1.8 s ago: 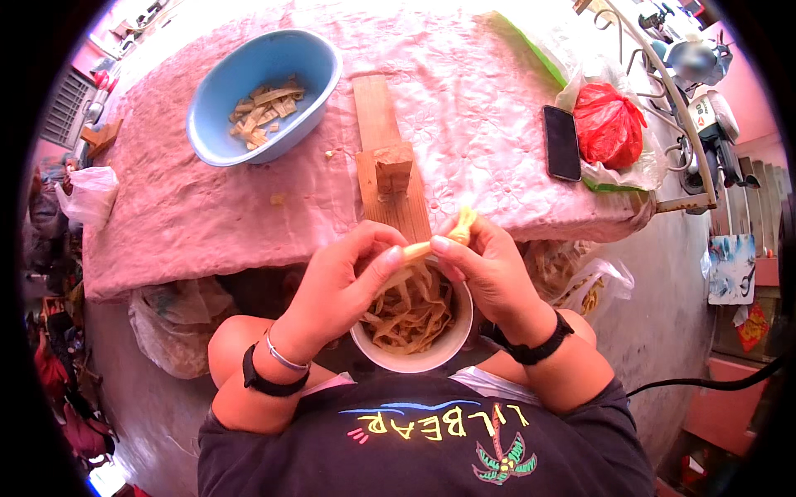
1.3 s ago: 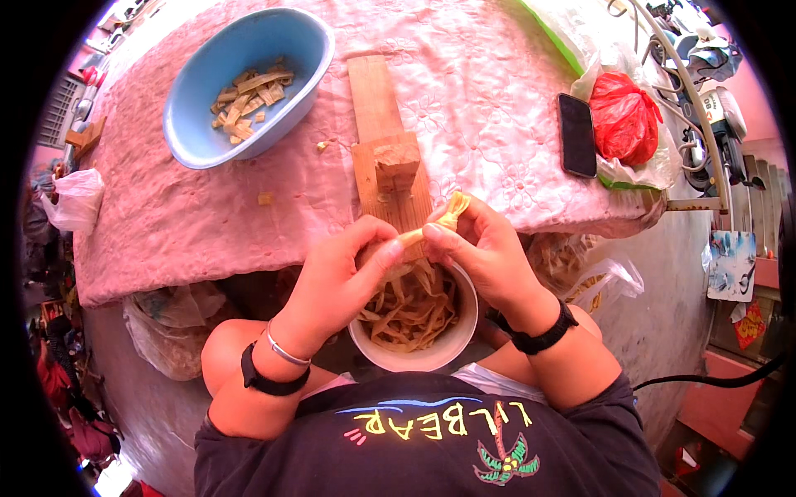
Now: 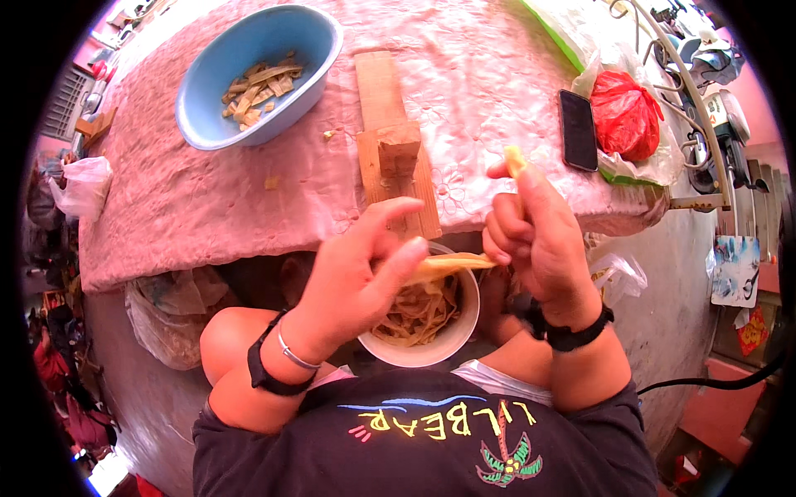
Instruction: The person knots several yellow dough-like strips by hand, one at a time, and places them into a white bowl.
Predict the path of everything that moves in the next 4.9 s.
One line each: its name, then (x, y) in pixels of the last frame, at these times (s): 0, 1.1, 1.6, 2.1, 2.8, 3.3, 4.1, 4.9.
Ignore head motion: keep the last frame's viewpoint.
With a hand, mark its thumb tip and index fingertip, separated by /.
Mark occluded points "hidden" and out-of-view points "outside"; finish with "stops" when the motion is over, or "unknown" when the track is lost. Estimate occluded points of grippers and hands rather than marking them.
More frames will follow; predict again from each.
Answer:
yellow dough-like strip: (458, 262) (466, 254) (456, 267) (459, 263) (454, 252) (442, 252) (414, 210) (455, 251)
left hand: (414, 248)/(407, 206) (401, 265)/(400, 269) (408, 261)/(410, 245) (420, 276)/(405, 280) (423, 274)/(423, 249) (400, 271)/(392, 267) (384, 226)/(379, 221) (429, 274)/(414, 210)
right hand: (521, 187)/(475, 192) (442, 258)/(431, 254) (424, 268)/(427, 249) (452, 246)/(444, 236) (457, 224)/(455, 250) (518, 188)/(517, 235) (428, 202)/(432, 201) (494, 201)/(431, 205)

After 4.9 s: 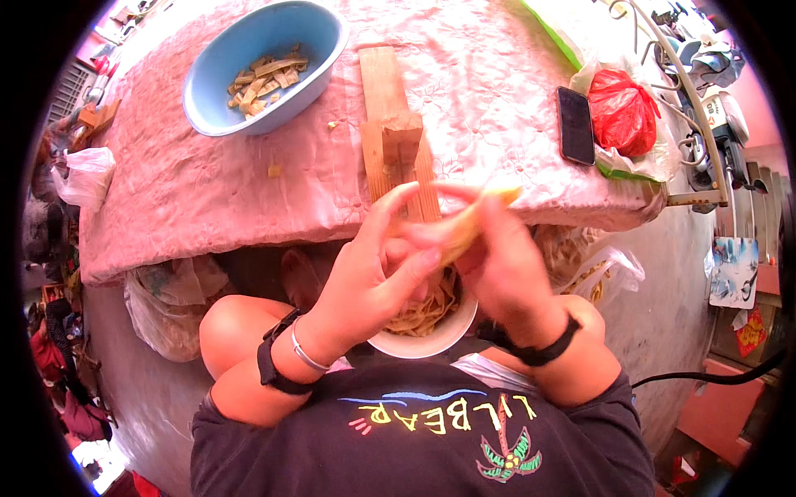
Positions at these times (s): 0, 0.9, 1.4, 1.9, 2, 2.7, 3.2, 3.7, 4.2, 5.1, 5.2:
yellow dough-like strip: (458, 234) (491, 244) (464, 262) (474, 255) (469, 260) (479, 278) (490, 276) (449, 242) (455, 254) (449, 234) (454, 223)
left hand: (432, 256)/(418, 194) (439, 262)/(428, 262) (428, 271)/(428, 250) (449, 270)/(439, 247) (439, 257)/(428, 236) (419, 283)/(437, 249) (431, 279)/(431, 268) (381, 244)/(369, 231) (438, 286)/(429, 249) (432, 232)/(434, 188) (429, 236)/(429, 184)
right hand: (496, 186)/(434, 188) (450, 240)/(422, 244) (451, 276)/(447, 258) (450, 250)/(463, 209) (455, 257)/(460, 217) (441, 273)/(458, 270) (442, 282)/(452, 282) (476, 235)/(478, 273) (428, 277)/(439, 255) (423, 258)/(414, 213) (463, 219)/(427, 197)

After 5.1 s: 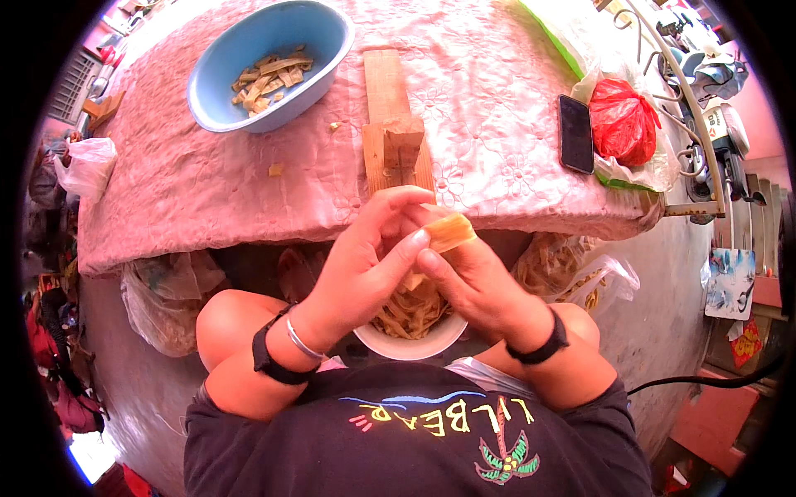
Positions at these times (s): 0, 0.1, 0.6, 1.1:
yellow dough-like strip: (440, 237) (445, 227) (409, 361) (451, 262)
left hand: (423, 236)/(427, 192) (420, 239)/(421, 188) (473, 322)/(475, 304) (400, 256)/(397, 246)
right hand: (414, 260)/(406, 216) (453, 223)/(419, 201) (385, 391)/(372, 379) (446, 247)/(430, 247)

